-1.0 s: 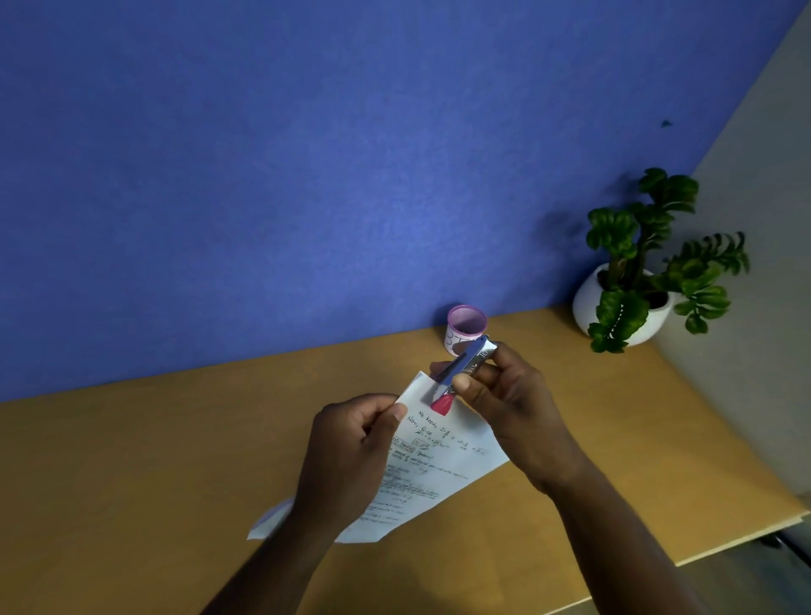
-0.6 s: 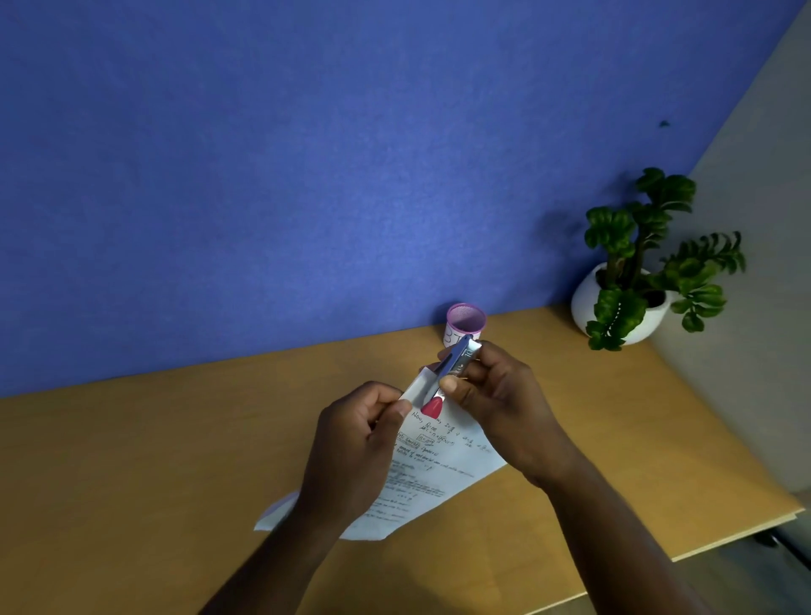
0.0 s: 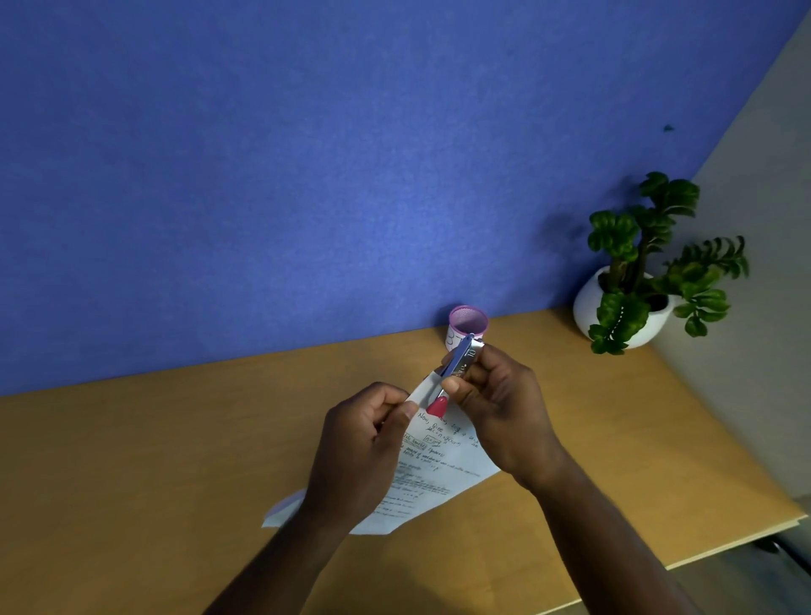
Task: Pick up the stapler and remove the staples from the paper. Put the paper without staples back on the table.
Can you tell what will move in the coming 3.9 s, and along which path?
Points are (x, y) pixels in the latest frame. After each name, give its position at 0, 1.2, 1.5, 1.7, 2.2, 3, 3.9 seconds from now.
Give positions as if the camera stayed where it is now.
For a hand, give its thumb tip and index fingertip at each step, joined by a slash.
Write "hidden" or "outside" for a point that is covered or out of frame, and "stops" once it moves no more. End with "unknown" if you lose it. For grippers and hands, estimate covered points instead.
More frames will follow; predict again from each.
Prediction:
handwritten white paper sheets: (409, 469) (397, 467) (396, 464) (396, 463) (410, 413) (400, 394) (402, 397)
small blue and pink stapler: (456, 369) (533, 397) (526, 433) (523, 443) (511, 431) stops
left hand: (408, 400)/(415, 412) (371, 397)/(380, 404) (369, 392)/(378, 400) (369, 393)/(379, 399) (370, 360)/(379, 368) (345, 428)/(353, 415) (355, 431)/(358, 436)
right hand: (448, 379)/(443, 369) (535, 401)/(528, 407) (524, 439)/(530, 443) (520, 451)/(530, 451) (523, 400)/(487, 396) (458, 420)/(448, 419) (444, 413)/(454, 409)

